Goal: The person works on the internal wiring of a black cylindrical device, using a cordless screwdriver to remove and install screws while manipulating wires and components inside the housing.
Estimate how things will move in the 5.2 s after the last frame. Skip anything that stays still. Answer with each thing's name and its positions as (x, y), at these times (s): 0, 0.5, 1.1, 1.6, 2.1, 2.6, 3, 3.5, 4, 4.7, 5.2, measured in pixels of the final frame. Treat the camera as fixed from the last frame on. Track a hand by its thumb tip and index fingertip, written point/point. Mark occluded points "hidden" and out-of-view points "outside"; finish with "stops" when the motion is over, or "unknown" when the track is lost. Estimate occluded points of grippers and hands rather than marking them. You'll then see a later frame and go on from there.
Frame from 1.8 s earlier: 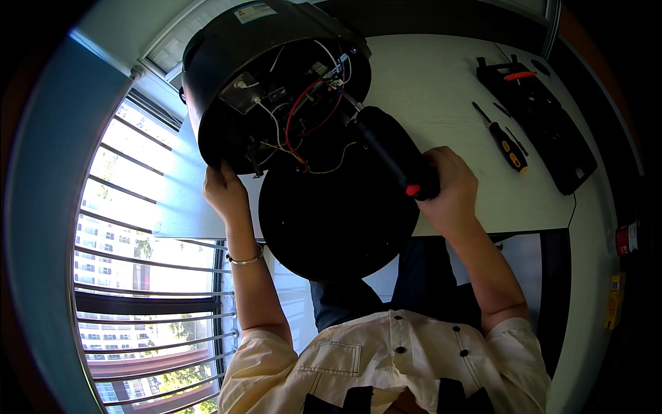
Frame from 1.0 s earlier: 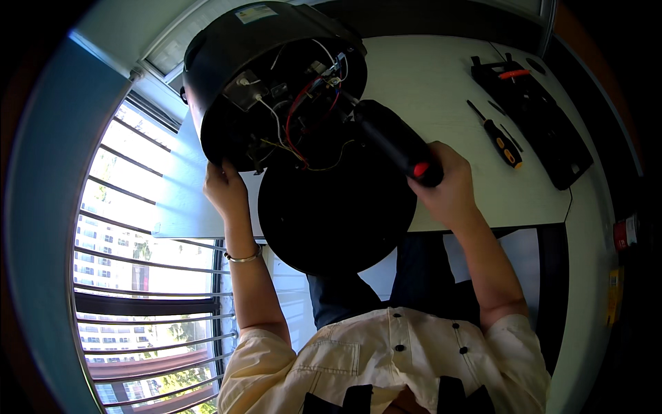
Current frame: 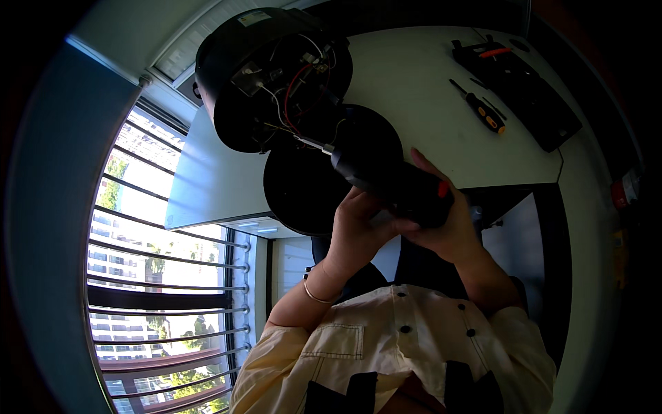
black and red cordless screwdriver: (391, 184) (394, 188) (392, 191) (385, 190) (393, 185) (401, 180) (436, 141) (458, 113) (414, 111) (391, 111) (389, 113)
left hand: (413, 224)/(402, 192) (415, 228)/(408, 197) (415, 234)/(403, 199) (408, 235)/(399, 201) (411, 227)/(403, 203) (417, 223)/(411, 205) (410, 238)/(404, 204) (266, 187)/(257, 177) (240, 142)/(219, 141) (237, 140)/(234, 137) (238, 141)/(236, 142)
right hand: (400, 230)/(415, 154) (404, 236)/(417, 159) (404, 255)/(403, 171) (402, 260)/(395, 222) (403, 251)/(397, 213) (424, 258)/(399, 204) (433, 211)/(435, 165) (444, 182)/(447, 141) (418, 167)/(419, 137) (396, 156)/(400, 136) (396, 153)/(403, 134)

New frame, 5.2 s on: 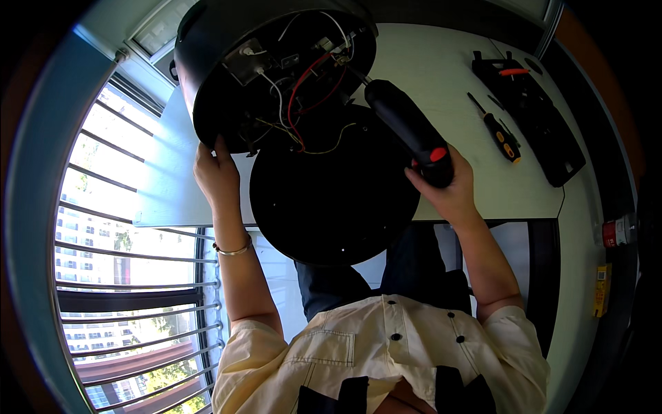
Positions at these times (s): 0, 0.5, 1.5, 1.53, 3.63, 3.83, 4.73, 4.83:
black and red cordless screwdriver: (408, 125) (404, 128) (389, 134) (389, 134) (395, 128) (396, 127) (404, 122) (405, 121)
right hand: (410, 173)/(420, 152) (412, 167)/(426, 146) (430, 161)/(430, 140) (430, 161)/(430, 140) (437, 152)/(434, 131) (437, 152)/(436, 131) (422, 157)/(430, 137) (423, 155)/(431, 136)

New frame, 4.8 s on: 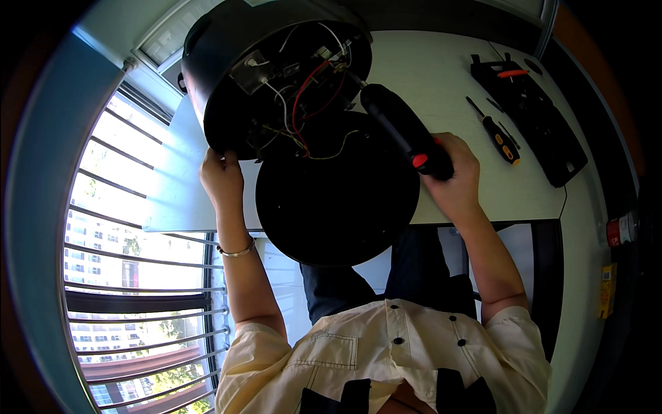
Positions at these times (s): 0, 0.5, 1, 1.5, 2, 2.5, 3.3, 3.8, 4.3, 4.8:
black and red cordless screwdriver: (402, 127) (396, 131) (417, 133) (421, 137) (416, 145) (415, 148) (407, 151) (401, 154) stops
left hand: (229, 148)/(225, 145) (225, 149)/(222, 147) (314, 121)/(318, 99) (324, 78)/(322, 60) (325, 75)/(315, 66) (324, 75)/(311, 67) (311, 75)/(305, 70) (310, 74)/(306, 71) (307, 80)/(307, 67) (306, 76)/(308, 66)
right hand: (421, 160)/(428, 141) (417, 160)/(424, 144) (427, 166)/(440, 150) (433, 169)/(446, 156) (429, 177)/(446, 156) (430, 182)/(446, 157) (429, 194)/(445, 158) (429, 201)/(441, 162) stops

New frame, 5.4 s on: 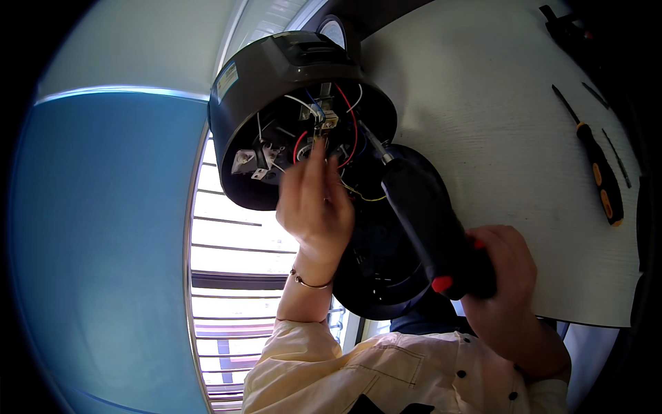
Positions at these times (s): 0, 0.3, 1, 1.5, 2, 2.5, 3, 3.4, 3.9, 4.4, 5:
black and red cordless screwdriver: (430, 219) (435, 218) (440, 210) (417, 203) (413, 188) (417, 186) (420, 184) (411, 188) (414, 184) (413, 179) (409, 177)
left hand: (327, 157)/(314, 135) (353, 164)/(328, 130) (379, 233)/(364, 229) (410, 282)/(410, 237) (415, 282)/(423, 251) (414, 281)/(424, 248) (414, 280)/(426, 253) (408, 291)/(409, 249) (406, 295)/(393, 296) (272, 200)/(230, 188) (272, 187)/(237, 156)
right hand: (462, 267)/(473, 237) (462, 267)/(476, 236) (465, 256)/(469, 235) (435, 252)/(443, 230) (434, 242)/(439, 218) (434, 242)/(442, 219) (435, 242)/(445, 217) (430, 244)/(437, 222) (428, 233)/(442, 218) (413, 237)/(437, 226) (445, 215)/(440, 199)

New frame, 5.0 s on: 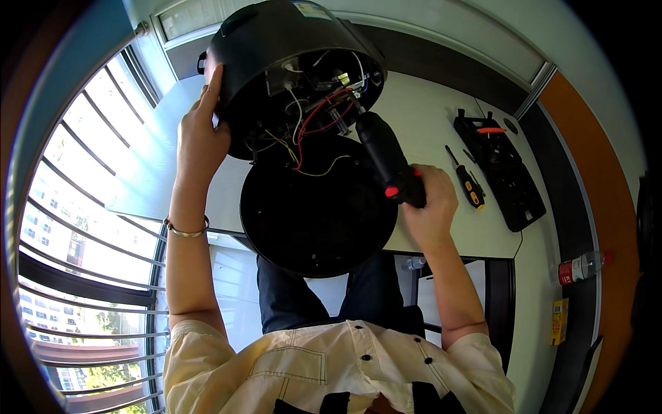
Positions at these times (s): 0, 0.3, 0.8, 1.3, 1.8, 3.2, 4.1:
black and red cordless screwdriver: (387, 155) (387, 158) (393, 167) (391, 167) (385, 168) (394, 165) (384, 168)
right hand: (402, 184)/(413, 170) (406, 186)/(415, 171) (414, 196)/(421, 181) (412, 197)/(418, 181) (409, 195)/(417, 179) (389, 202)/(406, 191) (408, 187)/(416, 176)

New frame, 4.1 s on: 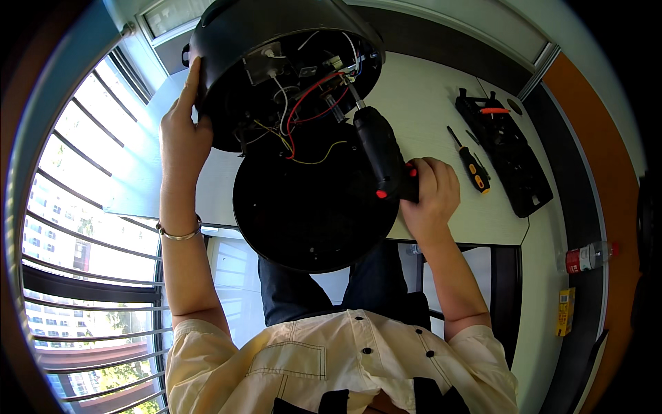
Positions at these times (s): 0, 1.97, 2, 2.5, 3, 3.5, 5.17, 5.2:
black and red cordless screwdriver: (382, 152) (385, 151) (385, 151) (390, 148) (387, 152) (431, 154) (417, 166) (418, 166)
left hand: (196, 115)/(201, 61) (197, 115)/(203, 60) (197, 115)/(203, 60) (199, 116)/(204, 59) (199, 116)/(201, 56) (315, 114)/(326, 96) (335, 101)/(342, 81) (336, 104)/(344, 84)
right hand: (408, 172)/(416, 160) (404, 180)/(412, 166) (403, 181)/(412, 166) (385, 184)/(401, 176) (410, 180)/(419, 155) (425, 183)/(441, 175) (417, 198)/(433, 181) (417, 199)/(432, 181)

